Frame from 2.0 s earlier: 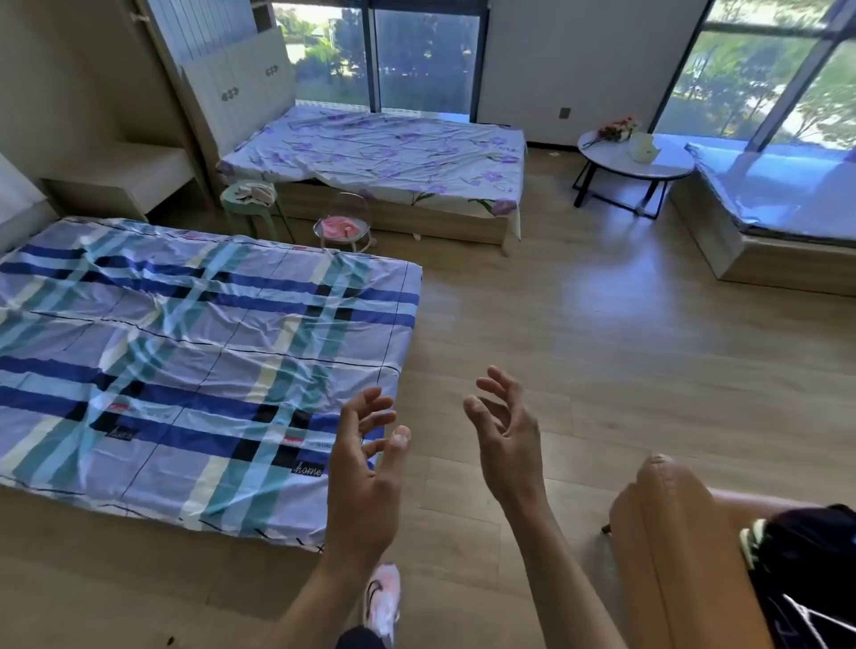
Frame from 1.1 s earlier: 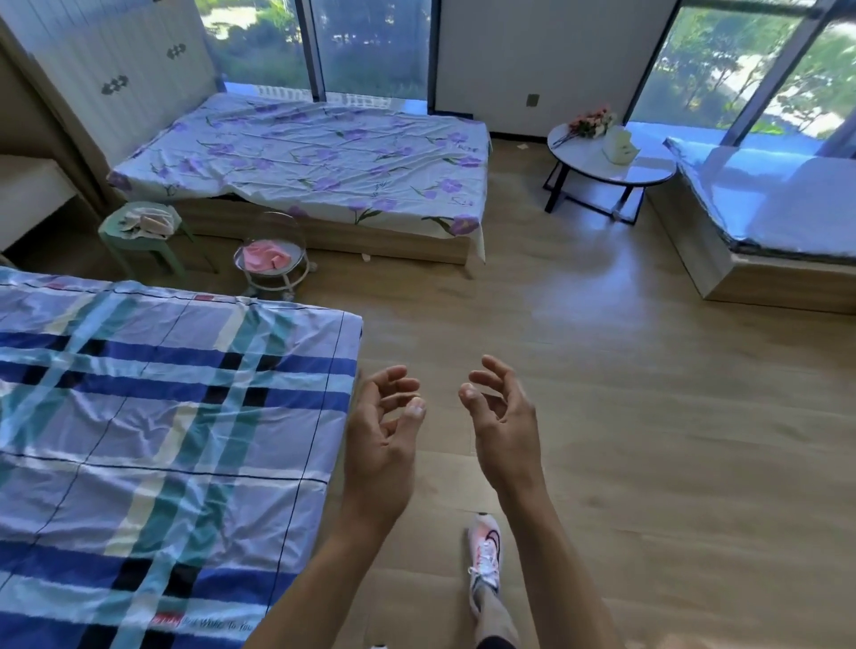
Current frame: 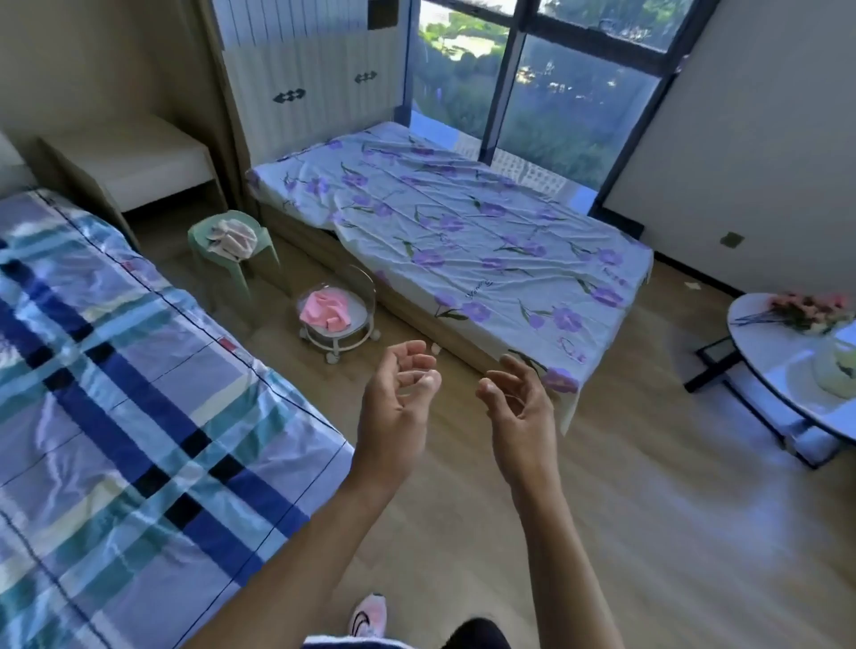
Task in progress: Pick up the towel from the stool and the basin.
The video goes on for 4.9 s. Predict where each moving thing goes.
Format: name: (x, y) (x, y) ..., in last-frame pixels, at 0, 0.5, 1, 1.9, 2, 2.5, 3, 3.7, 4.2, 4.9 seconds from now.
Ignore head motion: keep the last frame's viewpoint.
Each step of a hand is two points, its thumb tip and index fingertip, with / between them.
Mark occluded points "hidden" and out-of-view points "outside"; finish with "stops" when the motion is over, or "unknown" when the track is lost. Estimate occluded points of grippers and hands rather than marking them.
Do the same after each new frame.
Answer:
pink towel: (326, 310) (326, 310) (326, 310) (326, 310) (326, 310) (326, 310) (326, 310) (326, 310) (327, 309) (323, 262)
beige towel: (231, 238) (231, 238) (231, 238) (231, 238) (231, 238) (231, 238) (234, 231) (276, 245) (284, 280) (296, 240)
left hand: (433, 374)/(432, 350) (452, 246)/(445, 232) (384, 190)/(377, 183) (301, 134)/(295, 137) (291, 147)/(285, 150) (251, 223)/(248, 225) (242, 235)/(234, 242) (266, 240)/(261, 237) (284, 282)/(281, 278) (295, 239)/(294, 237)
right hand: (483, 380)/(499, 355) (476, 251)/(476, 238) (401, 198)/(399, 186) (314, 142)/(311, 146) (304, 149)/(302, 153) (290, 212)/(288, 208) (279, 235)/(278, 235) (304, 258)/(304, 259) (334, 316)/(336, 319) (322, 247)/(322, 244)

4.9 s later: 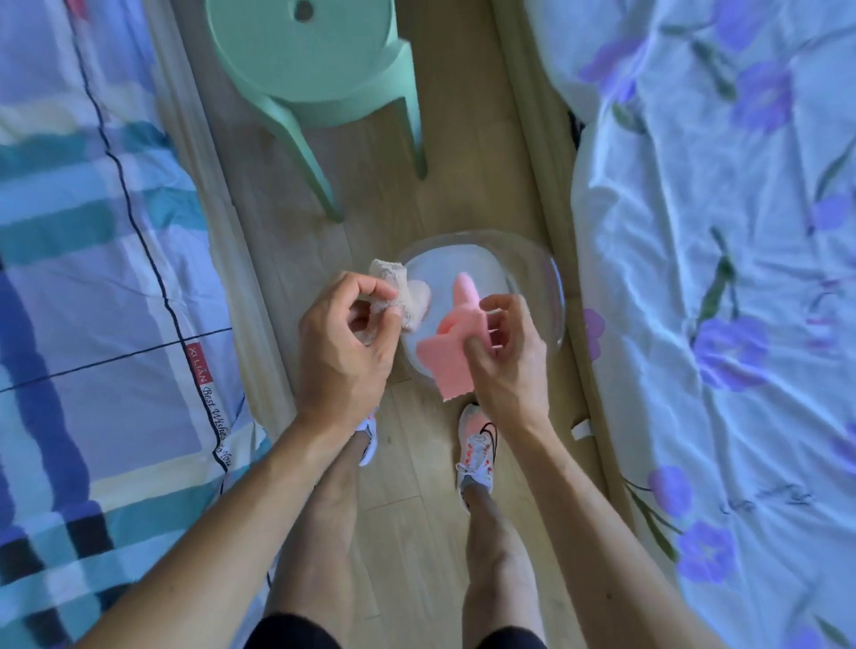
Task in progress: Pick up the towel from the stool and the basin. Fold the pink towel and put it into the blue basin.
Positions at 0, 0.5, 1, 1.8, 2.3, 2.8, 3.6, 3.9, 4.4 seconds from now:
pink towel: (455, 343) (772, 605) hidden hidden hidden hidden hidden hidden hidden

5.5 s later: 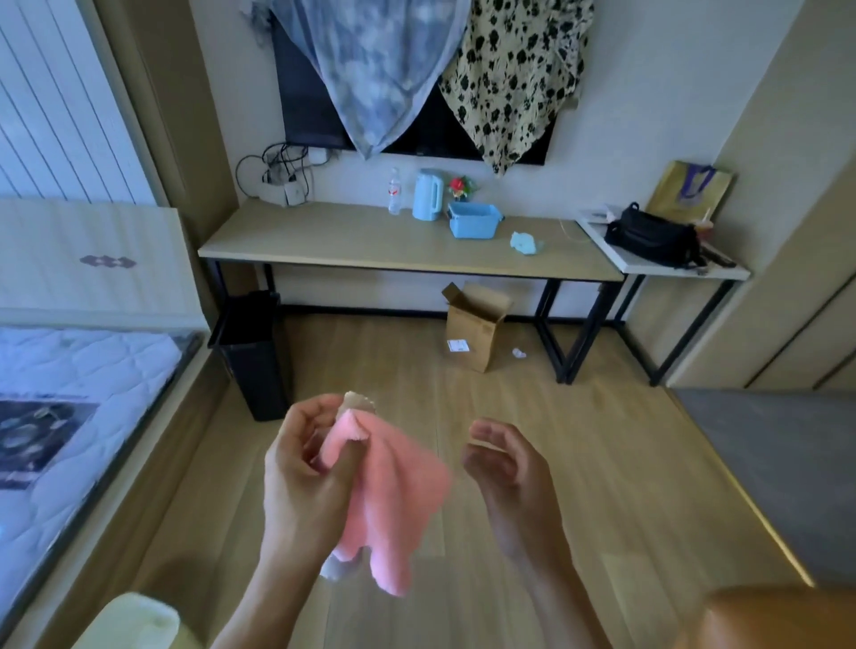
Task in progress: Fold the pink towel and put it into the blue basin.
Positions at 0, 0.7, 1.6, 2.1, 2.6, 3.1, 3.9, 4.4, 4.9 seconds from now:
pink towel: (389, 495) (421, 241) (410, 177) (392, 160) (392, 168) (393, 173) (398, 160) (409, 175) (412, 192)
beige towel: (340, 563) (387, 307) (395, 227) (389, 211) (363, 212) (343, 233) stops
left hand: (360, 431)/(349, 405) (404, 219)/(399, 205) (404, 161)/(397, 161) (391, 154)/(387, 151) (357, 163)/(353, 164) (378, 175)/(372, 169) (396, 140)/(400, 138) (388, 157)/(389, 159) (386, 195)/(387, 192)
right hand: (463, 453)/(467, 428) (445, 232)/(447, 223) (421, 172)/(420, 167) (386, 157)/(388, 156) (394, 165)/(399, 165) (394, 166)/(400, 170) (409, 168)/(416, 169) (431, 175)/(434, 174) (436, 207)/(435, 203)

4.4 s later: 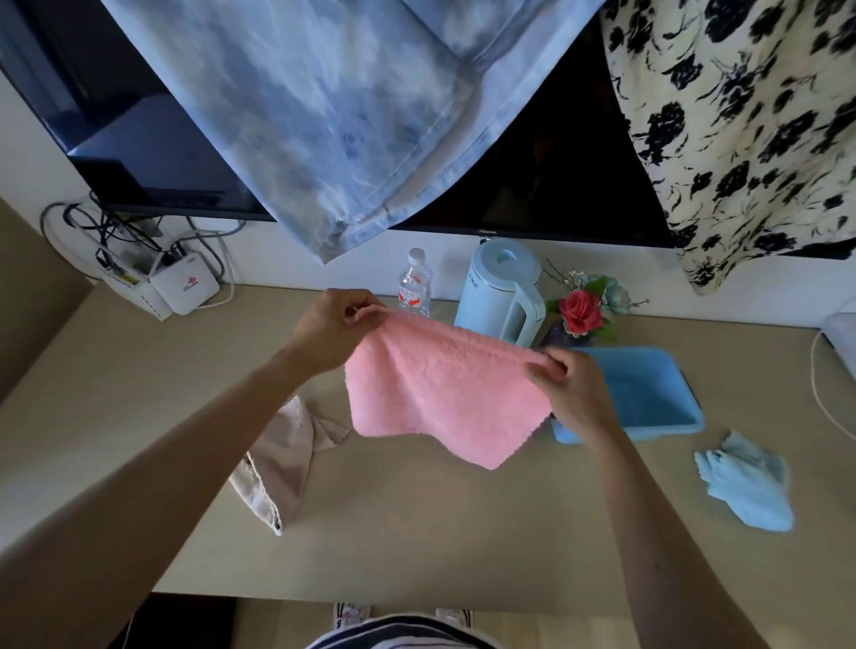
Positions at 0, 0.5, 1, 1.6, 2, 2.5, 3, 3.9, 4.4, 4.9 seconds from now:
pink towel: (448, 385) (456, 422) (440, 503) (439, 501) (439, 497) (429, 498) (417, 483) (428, 486) stops
left hand: (381, 315)/(384, 322) (372, 443)/(375, 437) (373, 492)/(378, 491) (374, 467)/(371, 446) (407, 524)/(407, 486) (392, 453)/(420, 426) (400, 608)/(413, 544) (408, 498)/(396, 480) (394, 487)/(384, 459) (420, 512)/(423, 471)
right hand: (522, 366)/(536, 379) (531, 479)/(530, 474) (515, 519)/(518, 522) (509, 481)/(512, 477) (463, 528)/(470, 493) (442, 570)/(443, 521) (452, 557)/(444, 550) (456, 464)/(462, 481) (456, 457)/(460, 465) (424, 513)/(442, 468)

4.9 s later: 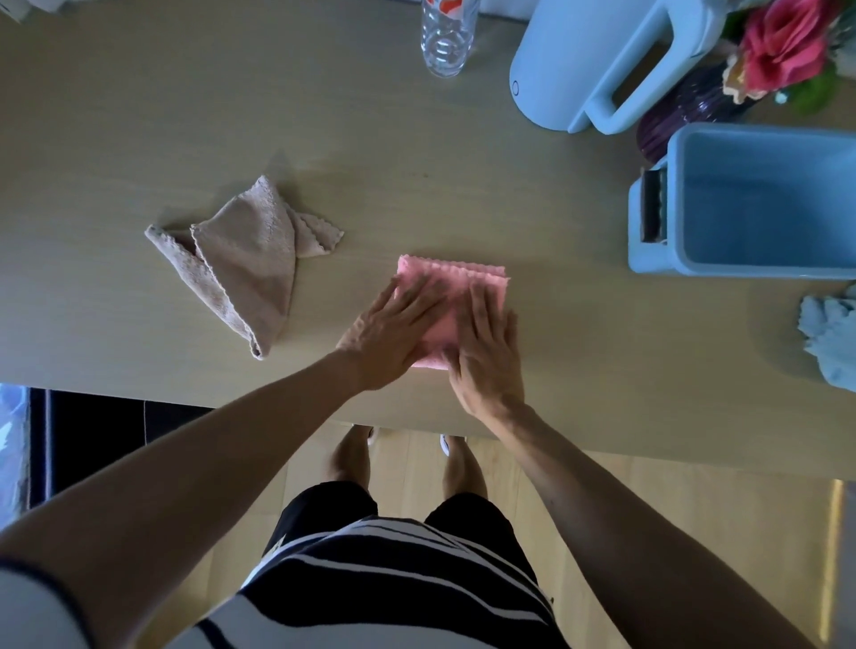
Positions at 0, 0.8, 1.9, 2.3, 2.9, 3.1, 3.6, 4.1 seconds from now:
pink towel: (449, 308) (454, 318) (789, 187) (832, 205) (749, 219) (732, 224) (729, 230) (745, 227)
left hand: (437, 345)/(443, 295) (440, 313)/(434, 263) (725, 199)/(748, 89) (796, 234)/(805, 182) (726, 245)/(732, 207) (716, 251)/(715, 211) (726, 253)/(720, 207) (767, 246)/(730, 206)
right hand: (441, 344)/(468, 293) (475, 370)/(538, 331) (847, 230)/outside outside (797, 179)/(778, 183) (780, 205)/(773, 182) (752, 213)/(731, 195) (757, 232)/(748, 198)

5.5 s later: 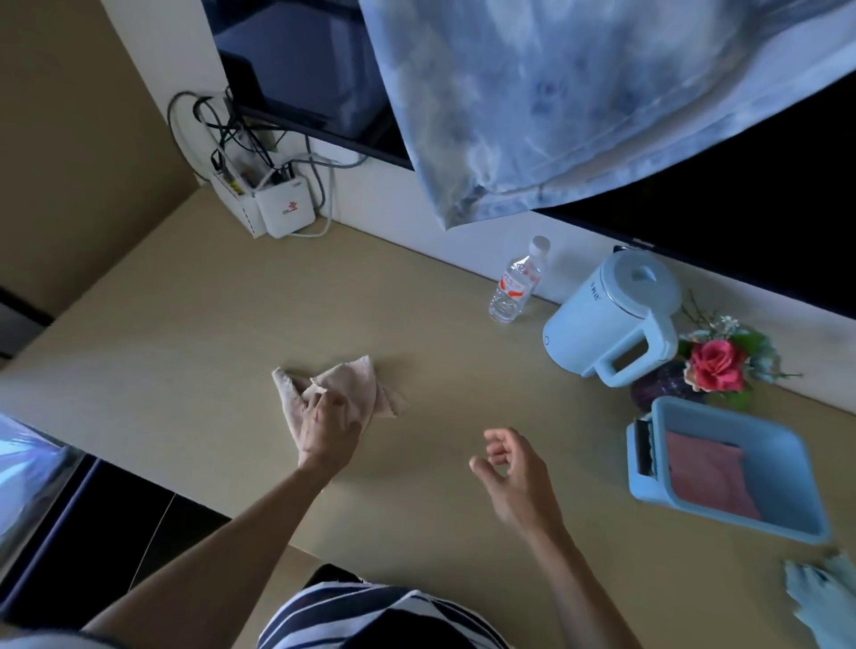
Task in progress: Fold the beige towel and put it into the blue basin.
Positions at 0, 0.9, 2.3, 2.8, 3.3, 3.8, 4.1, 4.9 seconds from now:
beige towel: (334, 396) (454, 449) (442, 471) (440, 464) (441, 459) (442, 453) (442, 453) (463, 443)
left hand: (351, 422)/(340, 422) (469, 408)/(485, 362) (375, 485)/(369, 483) (388, 427)/(389, 424) (397, 402)/(398, 398) (430, 486)/(417, 434) (424, 477)/(411, 426) (414, 541)/(433, 490)
right hand: (473, 460)/(483, 440) (496, 408)/(509, 398) (490, 564)/(504, 557) (514, 477)/(521, 481) (521, 452)/(516, 454) (443, 481)/(466, 439) (463, 501)/(493, 463) (470, 524)/(464, 513)

